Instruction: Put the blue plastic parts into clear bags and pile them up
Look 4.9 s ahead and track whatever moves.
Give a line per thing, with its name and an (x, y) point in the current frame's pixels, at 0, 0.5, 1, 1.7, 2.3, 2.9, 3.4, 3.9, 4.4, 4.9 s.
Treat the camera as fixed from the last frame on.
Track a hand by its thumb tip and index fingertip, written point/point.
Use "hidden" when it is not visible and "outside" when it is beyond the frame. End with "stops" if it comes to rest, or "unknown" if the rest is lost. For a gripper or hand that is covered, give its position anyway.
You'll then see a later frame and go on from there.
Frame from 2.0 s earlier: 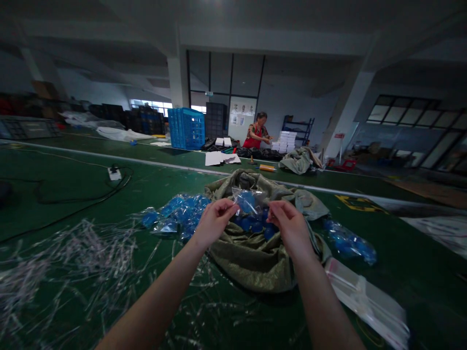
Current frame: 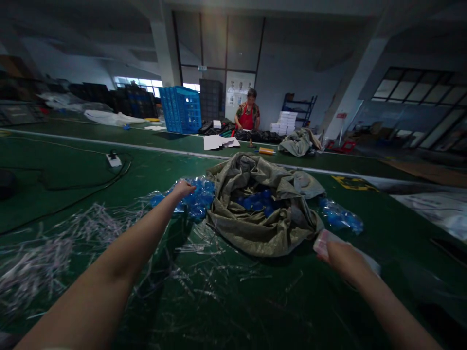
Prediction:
clear self-seal bag: hidden hidden (346, 254) (254, 198) (256, 194) (254, 199) (255, 194) (248, 191) (231, 189) (238, 193)
blue plastic part: hidden hidden (256, 219) (253, 218) (250, 217) (250, 217) (250, 217) (250, 217) (252, 209) (264, 202)
left hand: (198, 183)/(194, 187) (248, 202)/(245, 197) (258, 214)/(255, 211) (244, 200)/(247, 193) (247, 196)/(244, 196) (257, 206)/(250, 205) (249, 200)/(248, 204) (239, 194)/(237, 198) (228, 191)/(225, 195) (232, 194)/(229, 198)
right hand: (321, 252)/(324, 253) (342, 259)/(333, 258) (347, 247)/(341, 246) (260, 200)/(258, 203) (269, 189)/(266, 196) (262, 199)/(262, 198) (263, 204)/(264, 191) (259, 199)/(255, 192) (251, 214)/(253, 209) (261, 209)/(261, 197)

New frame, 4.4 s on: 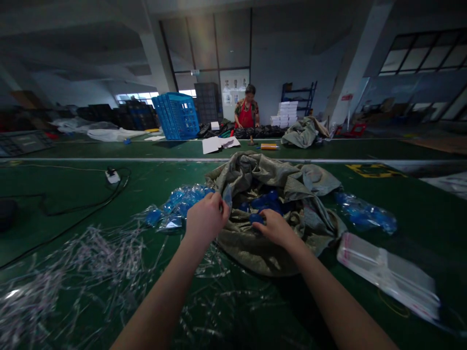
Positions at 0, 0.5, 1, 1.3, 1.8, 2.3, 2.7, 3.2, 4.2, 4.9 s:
clear self-seal bag: (227, 198) (236, 203) (229, 197) (240, 203) (238, 205) (239, 199) (239, 187) (246, 180) (248, 188) (250, 182)
blue plastic part: (256, 219) (268, 212) (262, 228) (251, 223) (252, 215) (251, 211) (251, 199) (255, 197) (257, 201) (261, 196)
left hand: (224, 202)/(220, 207) (229, 205)/(226, 209) (225, 202)/(223, 206) (237, 211)/(233, 212) (238, 208)/(235, 212) (243, 210)/(241, 215) (250, 212)/(247, 216) (250, 213)/(250, 218) (254, 216)/(247, 213) (252, 217)/(248, 216)
right hand: (255, 224)/(257, 217) (266, 219)/(264, 204) (253, 233)/(252, 224) (253, 222)/(245, 207) (250, 221)/(247, 205) (251, 222)/(253, 194) (254, 206)/(263, 192) (258, 204)/(268, 189) (258, 211)/(276, 183) (260, 205)/(285, 187)

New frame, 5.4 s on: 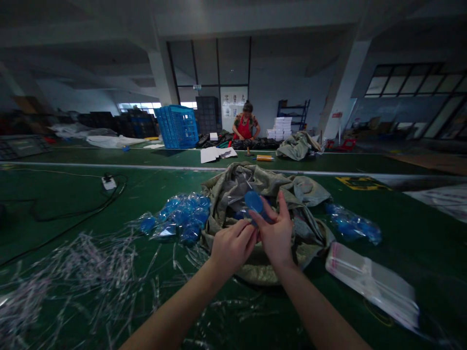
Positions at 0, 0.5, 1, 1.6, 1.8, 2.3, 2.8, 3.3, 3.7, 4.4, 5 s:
clear self-seal bag: (244, 198) (242, 202) (237, 213) (241, 208) (242, 208) (236, 216) (233, 219) (236, 244) (234, 247) (243, 264) (251, 271)
blue plastic part: (254, 202) (251, 204) (242, 215) (241, 206) (243, 207) (234, 218) (230, 223) (234, 244) (232, 252) (241, 272) (246, 277)
left hand: (254, 232)/(254, 233) (218, 198)/(221, 201) (236, 216)/(233, 202) (234, 208)/(230, 204) (232, 206)/(226, 199) (228, 205)/(229, 204) (228, 208)/(229, 209) (232, 223)/(233, 224) (226, 228)/(226, 230) (234, 243)/(233, 241) (262, 250)/(262, 248)
right hand: (254, 210)/(279, 193) (252, 214)/(258, 194) (245, 226)/(256, 187) (249, 212)/(249, 211) (252, 208)/(253, 212) (246, 215)/(244, 217) (239, 224)/(241, 225) (241, 237)/(244, 237) (246, 247)/(248, 246) (259, 249)/(258, 248) (264, 252)/(258, 249)

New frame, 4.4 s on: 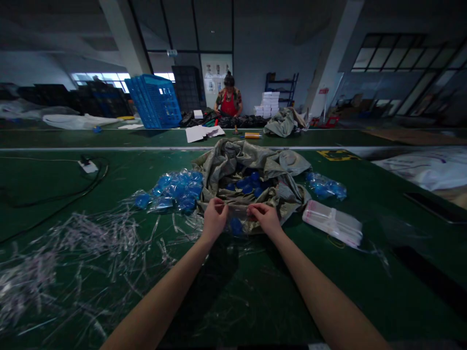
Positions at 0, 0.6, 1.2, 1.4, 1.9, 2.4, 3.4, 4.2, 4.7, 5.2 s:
left hand: (228, 205)/(227, 204) (252, 207)/(252, 207) (248, 202)/(250, 202) (251, 208)/(253, 204) (249, 205)/(252, 207) (251, 209)/(253, 207) (203, 184)/(201, 183) (232, 206)/(233, 206) (230, 207)/(230, 206) (234, 217)/(226, 215)

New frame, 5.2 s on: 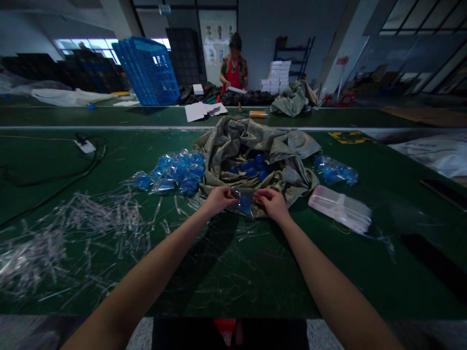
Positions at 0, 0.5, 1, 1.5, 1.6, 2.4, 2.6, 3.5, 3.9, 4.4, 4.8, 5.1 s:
clear self-seal bag: (245, 203) (244, 203) (245, 202) (245, 202) (245, 202) (243, 205) (244, 205) (209, 169) (205, 153) hidden hidden hidden
blue plastic part: (245, 203) (245, 204) (245, 203) (246, 204) (246, 204) (243, 206) (244, 206) (211, 169) (205, 151) hidden hidden hidden
left hand: (238, 201)/(229, 199) (232, 201)/(222, 201) (238, 186)/(234, 192) (237, 194)/(234, 200) (237, 195)/(234, 202) (237, 204)/(230, 210) (236, 204)/(230, 207) (208, 169)/(204, 172) (213, 154)/(215, 158) (250, 176)/(246, 170) (254, 175)/(247, 169) (254, 173)/(250, 167)
right hand: (256, 195)/(257, 193) (257, 194)/(256, 194) (259, 197)/(255, 194) (256, 198)/(261, 193) (255, 200)/(260, 193) (253, 209)/(258, 200) (257, 204)/(257, 199) (257, 193)/(259, 196) (262, 195)/(263, 197) (305, 201)/(309, 196) (313, 202)/(312, 193) (325, 207)/(323, 204)

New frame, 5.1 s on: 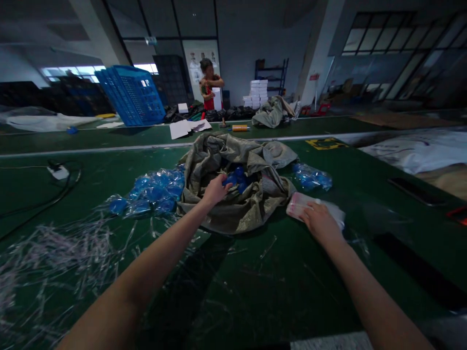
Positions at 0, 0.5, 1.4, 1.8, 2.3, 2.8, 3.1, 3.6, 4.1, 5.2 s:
clear self-seal bag: hidden (311, 212) (241, 190) (214, 181) (211, 183) (208, 178) (206, 179) (191, 176) (200, 185) (202, 169)
blue plastic part: (228, 181) (228, 188) (227, 201) (227, 201) (227, 201) (227, 201) (227, 199) (227, 194) (212, 185) (213, 178)
right hand: (301, 213)/(300, 211) (298, 213)/(300, 216) (254, 180)/(259, 182) (219, 176)/(221, 183) (215, 185)/(218, 194) (219, 187)/(224, 198) (216, 185)/(222, 197) (230, 197)/(228, 192) (209, 191)/(212, 182) (213, 185)/(223, 179)

